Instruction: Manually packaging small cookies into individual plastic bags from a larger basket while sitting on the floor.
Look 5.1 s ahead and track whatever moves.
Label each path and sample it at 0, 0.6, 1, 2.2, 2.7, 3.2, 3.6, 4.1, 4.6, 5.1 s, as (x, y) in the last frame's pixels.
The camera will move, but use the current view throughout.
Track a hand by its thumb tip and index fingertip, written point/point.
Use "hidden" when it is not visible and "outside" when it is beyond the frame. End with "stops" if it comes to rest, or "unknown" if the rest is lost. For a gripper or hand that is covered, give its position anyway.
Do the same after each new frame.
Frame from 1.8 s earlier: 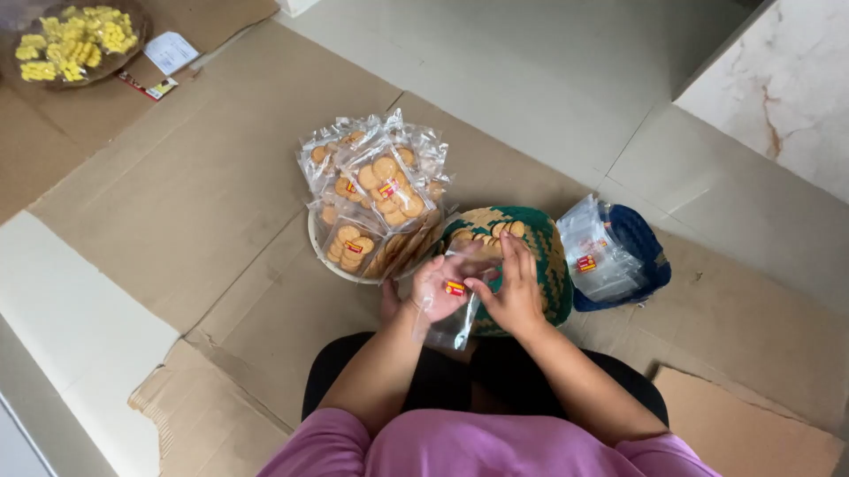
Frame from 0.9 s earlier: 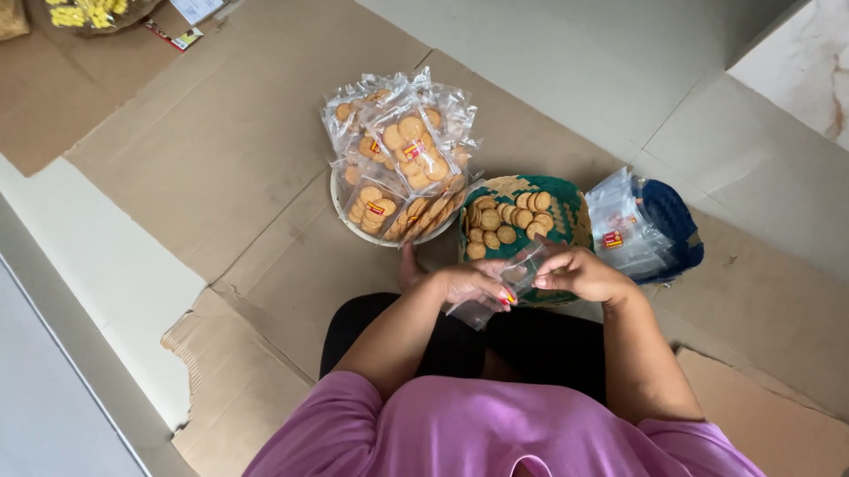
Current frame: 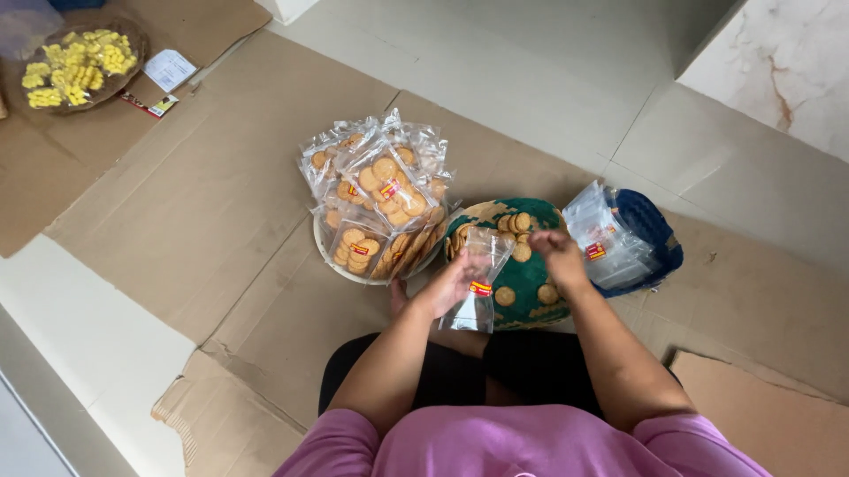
clear plastic bag with red and yellow label: (478, 281) (474, 274) (471, 271) (472, 278) (475, 305) (479, 311) (477, 288) (471, 285) (470, 295) (477, 299)
small stack of round golden cookies: (505, 295) hidden hidden (540, 223) (485, 278) (479, 286) (469, 271) (462, 268) (467, 275) (475, 283)
small stack of round golden cookies: (547, 293) (547, 293) (547, 293) (547, 293) (547, 293) (547, 293) (547, 293) (537, 267) (526, 239) (508, 259)
left hand: (465, 247)/(492, 257) (454, 236)/(487, 250) (449, 233)/(483, 248) (458, 237)/(487, 252) (488, 303)/(490, 287) (493, 299)/(490, 284) (484, 283)/(480, 267) (479, 282)/(476, 265) (479, 291)/(479, 267) (484, 300)/(493, 280)
right hand: (533, 237)/(528, 238) (503, 314)/(502, 301) (513, 305)/(512, 286) (546, 227)/(548, 222) (495, 289)/(493, 275) (493, 283)/(487, 274) (530, 273)/(536, 263) (529, 299)/(528, 281) (529, 237)/(533, 225) (506, 261)/(508, 251)

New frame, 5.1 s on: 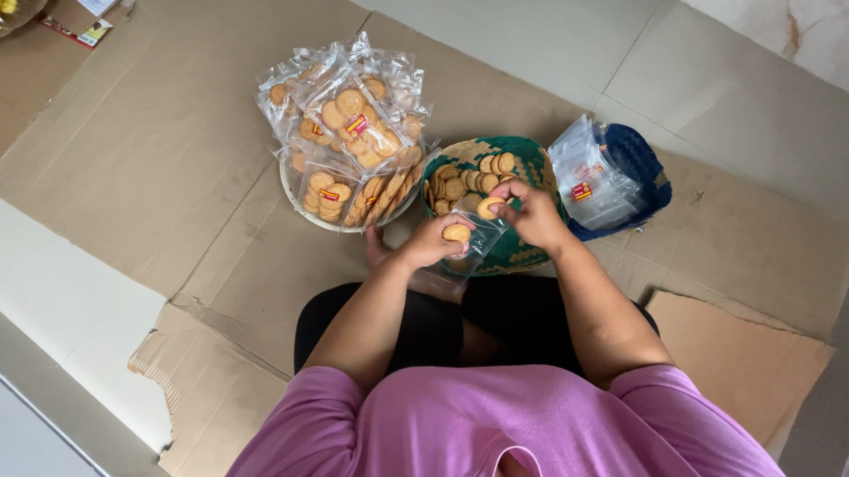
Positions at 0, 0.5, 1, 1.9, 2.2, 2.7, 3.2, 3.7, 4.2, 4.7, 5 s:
clear plastic bag with red and yellow label: (459, 250) (456, 247) (461, 249) (485, 189) (478, 198) (464, 198) (462, 207) stops
small stack of round golden cookies: (456, 235) (458, 230) (460, 235) (493, 176) (468, 191) (455, 188) (456, 199) (461, 192) (452, 196) (442, 198) (434, 201)
small stack of round golden cookies: (491, 208) (484, 224) (485, 232) (505, 198) (482, 210) (464, 205) (458, 214) (456, 209) (456, 214) stops
left hand: (466, 252)/(476, 230) (470, 249)/(473, 225) (469, 253)/(475, 227) (451, 208)/(455, 202) (449, 212)/(453, 205) (443, 215)/(440, 210) (444, 205)/(442, 204) (444, 206)/(442, 201) (446, 208)/(441, 211) stops
right hand: (488, 210)/(491, 199) (483, 228)/(475, 218) (482, 240)/(476, 223) (507, 193)/(520, 183) (495, 217)/(490, 193) (484, 211)/(482, 208) (469, 219)/(468, 208) (472, 216)/(471, 205) (472, 219)/(467, 202) (475, 220)/(466, 201) (469, 223)/(459, 203)

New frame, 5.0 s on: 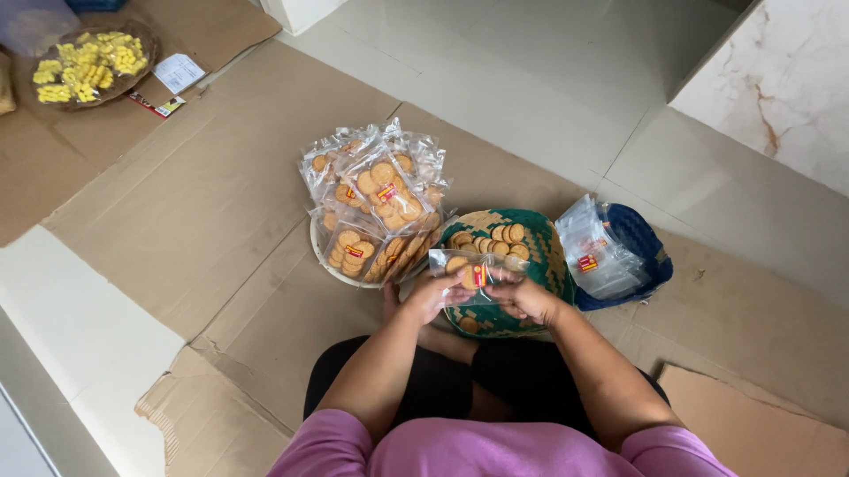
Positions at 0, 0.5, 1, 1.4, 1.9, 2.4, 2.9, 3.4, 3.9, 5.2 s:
clear plastic bag with red and yellow label: (478, 276) (478, 274) (479, 277) (476, 276) (476, 284) (473, 290) (486, 276) (489, 274) (491, 266) (513, 301)
small stack of round golden cookies: (456, 266) (456, 264) (461, 265) (458, 264) (456, 269) (448, 274) (448, 269) (453, 264) (454, 258) (477, 294)
small stack of round golden cookies: (471, 278) (473, 275) (464, 286) (463, 285) (457, 290) (453, 298) (454, 290) (458, 285) (460, 279) (484, 314)
left hand: (467, 270)/(462, 276) (466, 269)/(462, 277) (468, 272)/(463, 270) (466, 270)/(464, 270) (471, 278)/(467, 275) (462, 274)/(466, 282) (462, 272)/(469, 266) (467, 269)/(470, 268) (470, 264)/(470, 266) (495, 298)/(494, 297)
right hand: (488, 289)/(479, 270) (492, 278)/(486, 265) (489, 292)/(482, 278) (483, 293)/(477, 269) (487, 303)/(477, 282) (486, 313)/(476, 288) (521, 296)/(520, 293) (701, 302)/(736, 276) (750, 344)/(794, 325) unknown

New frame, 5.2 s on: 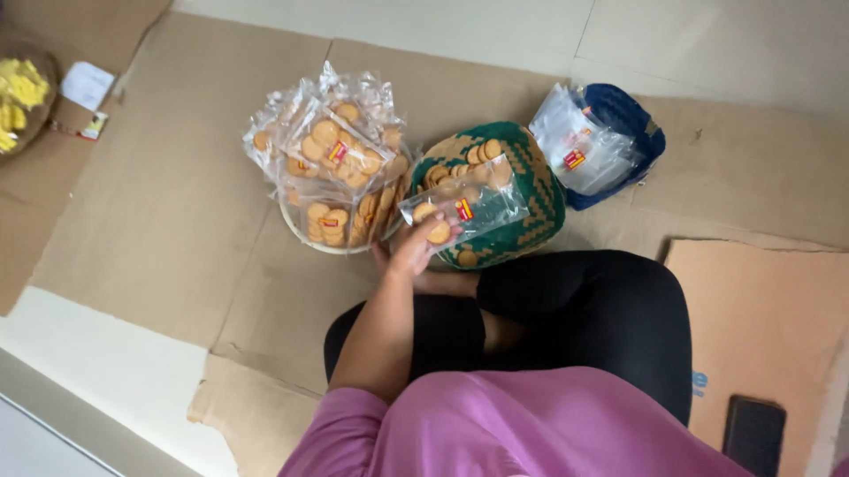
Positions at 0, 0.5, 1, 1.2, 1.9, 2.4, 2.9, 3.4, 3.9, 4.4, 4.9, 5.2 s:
clear plastic bag with red and yellow label: (464, 208) (435, 187) (399, 170) (395, 166) (403, 165) (396, 165) (398, 169) (397, 168) (393, 166) (390, 160) (406, 174) (409, 177)
small stack of round golden cookies: (424, 213) (393, 202) (363, 193) (360, 190) (365, 186) (359, 186) (361, 189) (360, 186) (358, 182) (354, 182) (368, 186) (370, 188)
small stack of round golden cookies: (438, 232) (410, 220) (383, 210) (379, 206) (383, 205) (376, 204) (378, 206) (376, 204) (375, 200) (374, 199) (384, 204) (385, 206)
small stack of round golden cookies: hidden hidden hidden hidden hidden (441, 198) (455, 202) (453, 205) (455, 208) (493, 150) (478, 126) (466, 138)
left hand: (443, 212)/(444, 210) (409, 195)/(414, 191) (373, 192)/(380, 181) (370, 188)/(375, 185) (377, 184)/(384, 183) (375, 183)/(377, 181) (375, 187)/(380, 179) (375, 185)/(379, 174) (374, 180)/(378, 170) (369, 180)/(373, 168) (386, 186)/(388, 175) (387, 187)/(390, 177)

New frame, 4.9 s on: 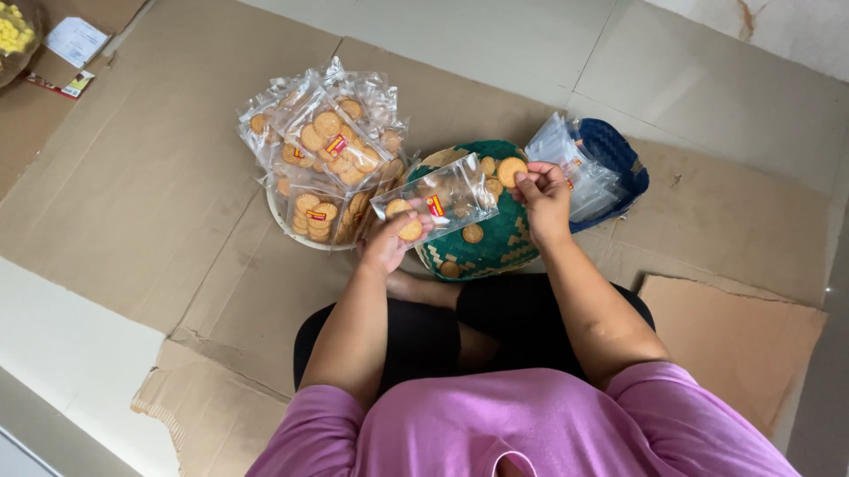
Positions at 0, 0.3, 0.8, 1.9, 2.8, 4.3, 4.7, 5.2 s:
clear plastic bag with red and yellow label: (436, 204) (438, 208) (438, 210) (438, 204) (444, 216) (455, 217) (448, 215) (442, 211)
small stack of round golden cookies: (398, 209) (400, 212) (400, 213) (401, 211) (407, 217) (421, 221) (415, 220) (405, 220)
small stack of round golden cookies: (410, 229) (411, 231) (410, 233) (414, 229) (417, 238) (436, 241) (431, 239) (417, 239)
small stack of round golden cookies: (512, 172) (498, 181) (496, 186) (476, 204) (487, 204) (445, 211) (433, 208) (422, 210)
left hand: (416, 212)/(418, 203) (418, 213)/(420, 205) (417, 216)/(420, 209) (420, 212)/(417, 212) (425, 221)/(427, 223) (448, 228)/(441, 220) (436, 217)/(434, 219) (422, 209)/(425, 220)
right hand: (518, 174)/(527, 166) (506, 181)/(516, 173) (506, 184)/(510, 175) (484, 200)/(484, 202) (495, 195)/(496, 190) (457, 223)/(462, 212) (454, 222)/(454, 213) (486, 234)/(484, 212)

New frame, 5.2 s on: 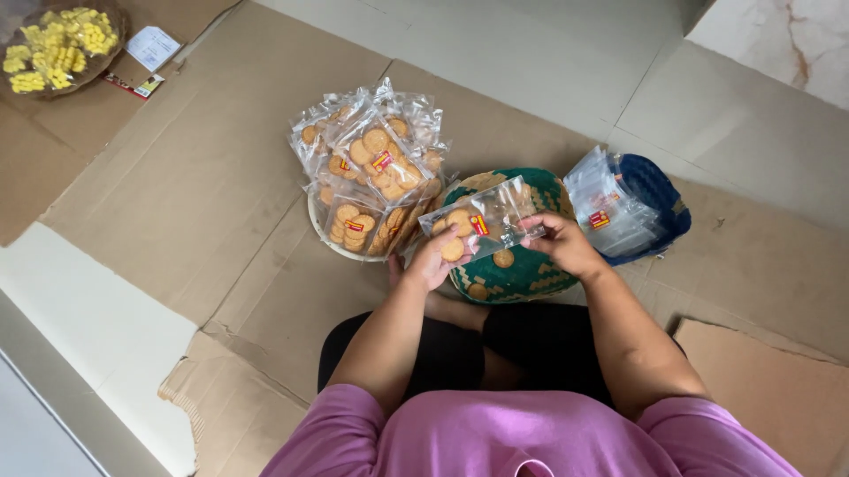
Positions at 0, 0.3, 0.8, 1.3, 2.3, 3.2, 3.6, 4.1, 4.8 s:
clear plastic bag with red and yellow label: (479, 224) (477, 220) (467, 209) (467, 209) (474, 219) (475, 226) (483, 234) (484, 230) (479, 236)
small stack of round golden cookies: (503, 258) (503, 258) (503, 258) (516, 240) (555, 191) (508, 225) (490, 238) (479, 232) (473, 244)
left hand: (460, 220)/(460, 231) (456, 218)/(458, 230) (442, 213)/(451, 223) (440, 214)/(452, 223) (449, 220)/(459, 232) (455, 227)/(459, 236) (461, 235)/(462, 238) stops
right hand: (521, 249)/(520, 227) (515, 242)/(517, 229) (497, 250)/(502, 233) (506, 267)/(512, 258) (569, 189)/(561, 181) (516, 227)/(513, 210) (503, 249)/(500, 226) (503, 244)/(500, 226) (500, 250)/(489, 232)

